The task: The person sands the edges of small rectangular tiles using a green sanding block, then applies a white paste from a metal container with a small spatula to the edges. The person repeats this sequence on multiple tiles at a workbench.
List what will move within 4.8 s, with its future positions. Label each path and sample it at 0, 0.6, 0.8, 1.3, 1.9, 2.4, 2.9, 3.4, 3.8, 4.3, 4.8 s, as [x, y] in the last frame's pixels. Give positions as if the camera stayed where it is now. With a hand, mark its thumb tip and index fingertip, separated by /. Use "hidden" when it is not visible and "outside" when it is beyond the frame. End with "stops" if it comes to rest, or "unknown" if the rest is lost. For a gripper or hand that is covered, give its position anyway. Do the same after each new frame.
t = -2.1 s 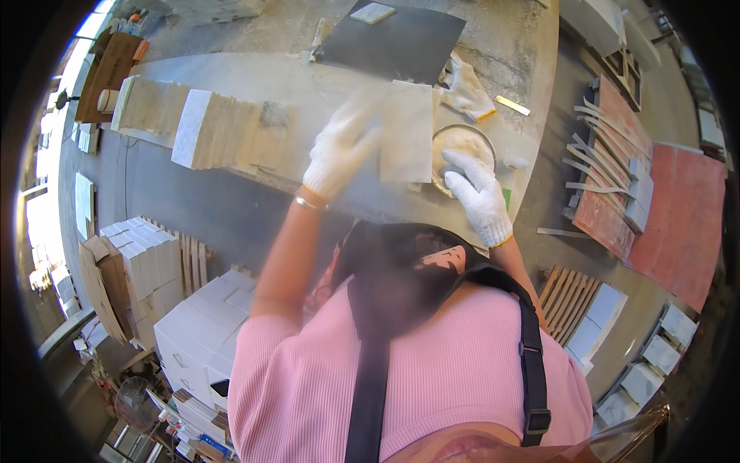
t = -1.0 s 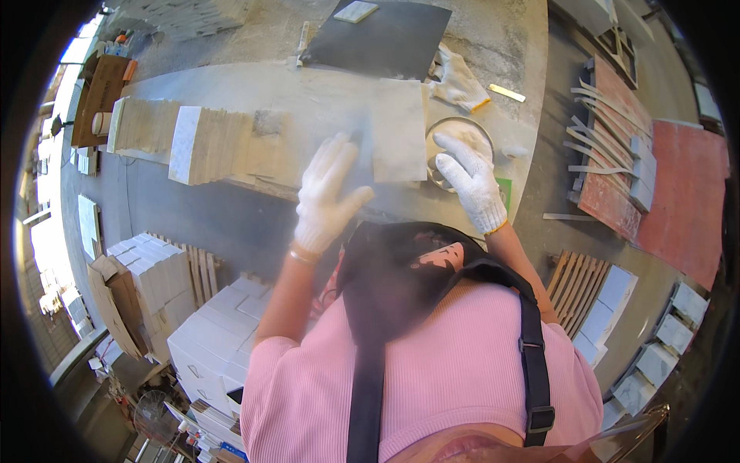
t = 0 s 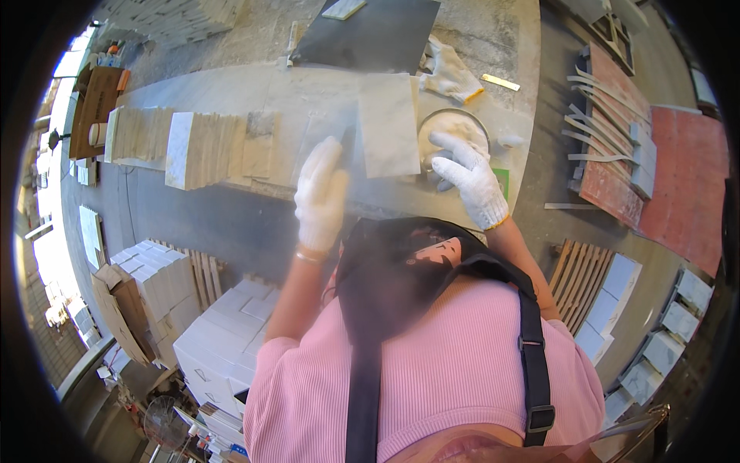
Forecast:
pale rectangular marble tile: [390, 125] [393, 125] [401, 127] [403, 128] [419, 176] [375, 183] [313, 158] [297, 155] stops
pale rectangular marble tile: hidden hidden hidden hidden [384, 112] [384, 112] [384, 112] [384, 112] [384, 112] [384, 112] [383, 138]
left hand: [341, 175]/[339, 147] [361, 184]/[366, 152] [365, 186]/[373, 155] [359, 170]/[354, 138] [407, 170]/[399, 129] [364, 155]/[356, 125] [310, 136]/[303, 124] [368, 131]/[360, 99] [410, 159]/[416, 124] [354, 183]/[349, 160] [365, 190]/[371, 167]
right hand: [434, 165]/[430, 139] [418, 163]/[419, 155] [436, 144]/[424, 152] [437, 160]/[429, 157] [446, 191]/[439, 175] [490, 125]/[475, 120] [477, 147]/[465, 141] [444, 153]/[437, 139] [449, 155]/[443, 140] [428, 160]/[420, 148] [441, 147]/[429, 156]

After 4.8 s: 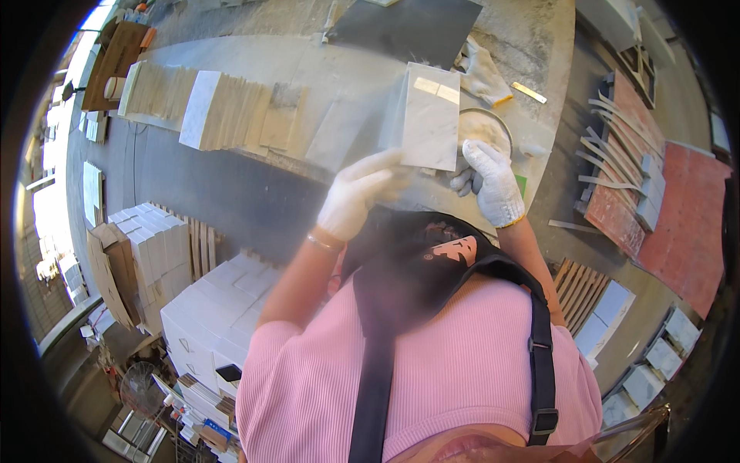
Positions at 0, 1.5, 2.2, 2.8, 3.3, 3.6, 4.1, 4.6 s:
pale rectangular marble tile: [431, 118] [343, 135] [340, 136] [330, 132] stops
pale rectangular marble tile: hidden [422, 113] [422, 113] [422, 113] [422, 113] [435, 125] [446, 179] [435, 170]
left hand: [388, 174]/[395, 153] [326, 131]/[330, 119] [344, 124]/[336, 108] [406, 145]/[391, 115] [379, 158]/[392, 138] [404, 179]/[419, 157] [402, 149]/[413, 135] [388, 158]/[396, 142]
right hand: [468, 144]/[453, 151] [450, 195]/[445, 166] [460, 170]/[457, 151] [455, 160]/[452, 140] [448, 161]/[444, 142] [461, 150]/[453, 150] [499, 157]/[471, 157] [505, 154]/[472, 145]

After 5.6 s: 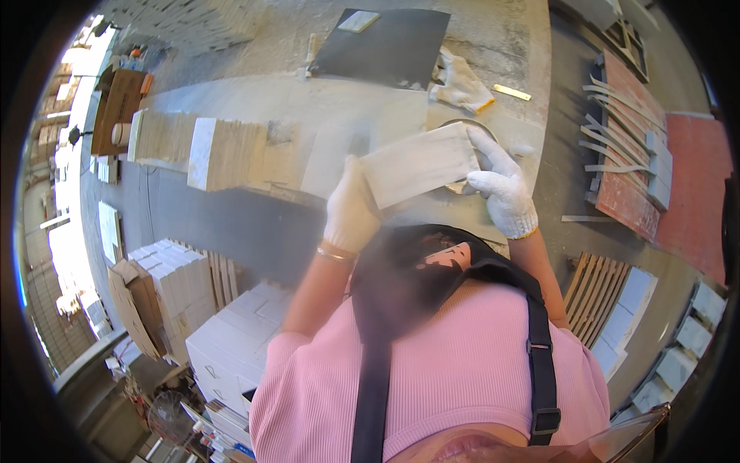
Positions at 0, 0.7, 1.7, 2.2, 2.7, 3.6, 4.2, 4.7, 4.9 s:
pale rectangular marble tile: [419, 164] [412, 167] [328, 160] stops
pale rectangular marble tile: [402, 118] [402, 118] [402, 118] [402, 118] [394, 139] [197, 153] [202, 147] [202, 146] [197, 153]
left hand: [347, 159]/[388, 154] [356, 176]/[383, 157] [305, 188]/[314, 200] [371, 167]/[368, 153] [374, 156]/[381, 153] [177, 161]/[194, 159] [218, 157]/[192, 140] [220, 151]/[193, 130] [261, 144]/[248, 121]
right hand: [475, 178]/[466, 131] [469, 176]/[457, 128] [469, 182]/[461, 147] [439, 191]/[429, 159] [437, 202]/[425, 163] [451, 190]/[438, 152] [459, 170]/[453, 136] [451, 177]/[451, 149] [445, 179]/[447, 152]

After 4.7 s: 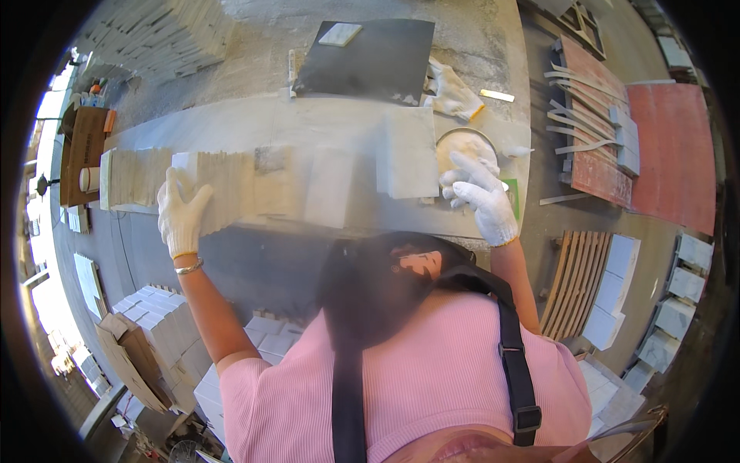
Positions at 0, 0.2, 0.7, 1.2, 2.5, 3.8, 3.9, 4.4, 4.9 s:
pale rectangular marble tile: [413, 152] [413, 152] [413, 152] [407, 152] [189, 178] [185, 183] [181, 196] stops
left hand: [205, 188]/[171, 167] [256, 176]/[237, 152] [407, 191]/[378, 156] [390, 173]/[385, 158] [199, 188]/[165, 173] [219, 187]/[176, 166] [266, 178]/[232, 153] [440, 148]/[435, 103] [433, 226]/[441, 201]
right hand: [459, 188]/[453, 159] [452, 190]/[447, 162] [440, 199]/[432, 172] [435, 201]/[425, 175] [449, 183]/[442, 160] [459, 181]/[451, 155] [458, 180]/[452, 152] [468, 182]/[460, 157] [465, 189]/[456, 175]

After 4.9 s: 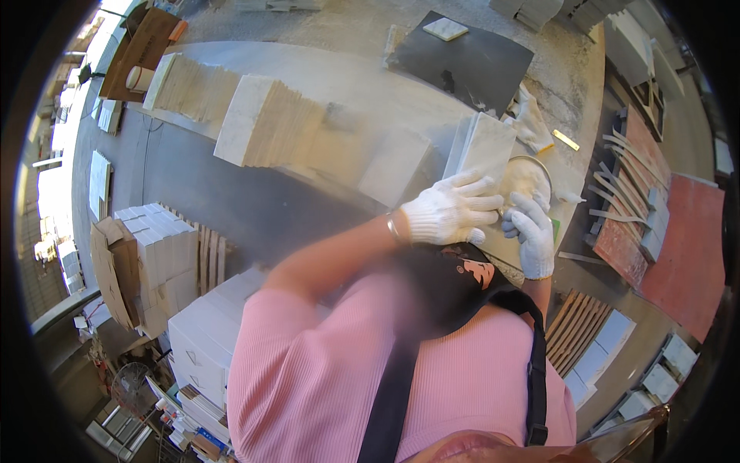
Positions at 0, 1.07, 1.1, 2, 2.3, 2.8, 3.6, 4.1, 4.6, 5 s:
pale rectangular marble tile: [488, 156] [488, 156] [488, 156] [231, 117] [234, 119] stops
left hand: [480, 237]/[494, 216] [448, 198]/[446, 192] [449, 196]/[445, 192] [209, 127]/[221, 124] [221, 127]/[203, 119] [254, 116]/[228, 82] [445, 180]/[440, 161] [476, 173]/[494, 140] [462, 232]/[474, 207] [426, 178]/[431, 174]
right hand: [516, 214]/[511, 198] [497, 221]/[493, 195] [496, 222]/[491, 196] [506, 209]/[496, 185] [511, 210]/[503, 187] [509, 215]/[502, 193] [490, 214]/[488, 192] [494, 215]/[492, 192] [500, 217]/[501, 195] [491, 215]/[489, 192]

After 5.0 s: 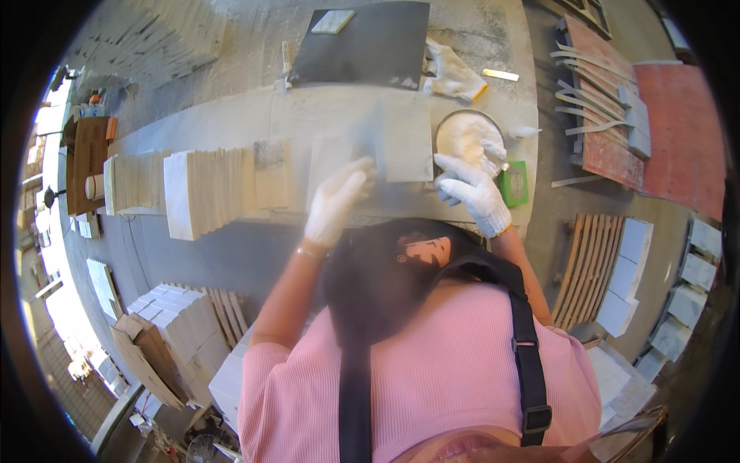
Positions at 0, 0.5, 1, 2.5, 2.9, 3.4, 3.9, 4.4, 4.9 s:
pale rectangular marble tile: [408, 138] [408, 138] [408, 138] [420, 175] [425, 169] [416, 170] [425, 176] [430, 178] [432, 180]
left hand: [361, 177]/[369, 169] [365, 170]/[377, 162] [366, 158]/[372, 148] [389, 155]/[395, 142] [389, 182]/[392, 167] [388, 196]/[389, 173] [422, 171]/[423, 147] [422, 172]/[423, 151] [425, 172]/[428, 152]
right hand: [444, 184]/[436, 161] [443, 189]/[435, 162] [443, 188]/[432, 164] [466, 194]/[452, 161] [492, 156]/[477, 127] [451, 180]/[459, 132] [474, 161]/[468, 132] [468, 176]/[470, 137] [468, 172]/[470, 137]

